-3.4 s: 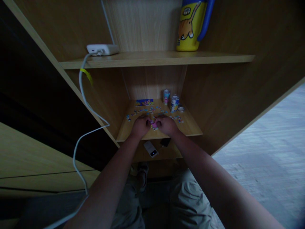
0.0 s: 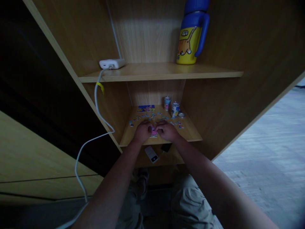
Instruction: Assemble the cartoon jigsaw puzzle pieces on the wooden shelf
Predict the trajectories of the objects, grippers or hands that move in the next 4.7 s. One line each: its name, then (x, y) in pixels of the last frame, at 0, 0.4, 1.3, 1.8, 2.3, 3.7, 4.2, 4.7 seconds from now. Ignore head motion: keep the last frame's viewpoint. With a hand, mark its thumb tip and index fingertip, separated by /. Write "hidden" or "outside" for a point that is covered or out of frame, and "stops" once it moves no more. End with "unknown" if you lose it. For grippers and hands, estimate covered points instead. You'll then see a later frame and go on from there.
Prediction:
left hand: (154, 127)/(153, 128) (154, 128)/(153, 130) (155, 128)/(153, 129) (151, 127)/(151, 128) (148, 126)/(149, 126) (148, 124)/(144, 122) (150, 124)/(146, 122) (145, 125)/(143, 123)
right hand: (159, 131)/(154, 133) (158, 129)/(156, 131) (162, 124)/(162, 124) (162, 124)/(164, 124) (159, 126)/(163, 126) stops

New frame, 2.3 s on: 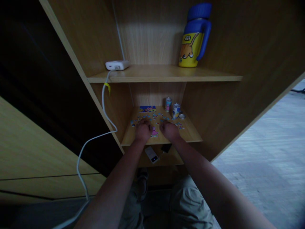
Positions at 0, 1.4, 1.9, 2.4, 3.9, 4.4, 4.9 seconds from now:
left hand: (150, 126)/(150, 126) (150, 125)/(146, 122) (151, 125)/(147, 122) (146, 125)/(145, 123) (150, 125)/(146, 123) stops

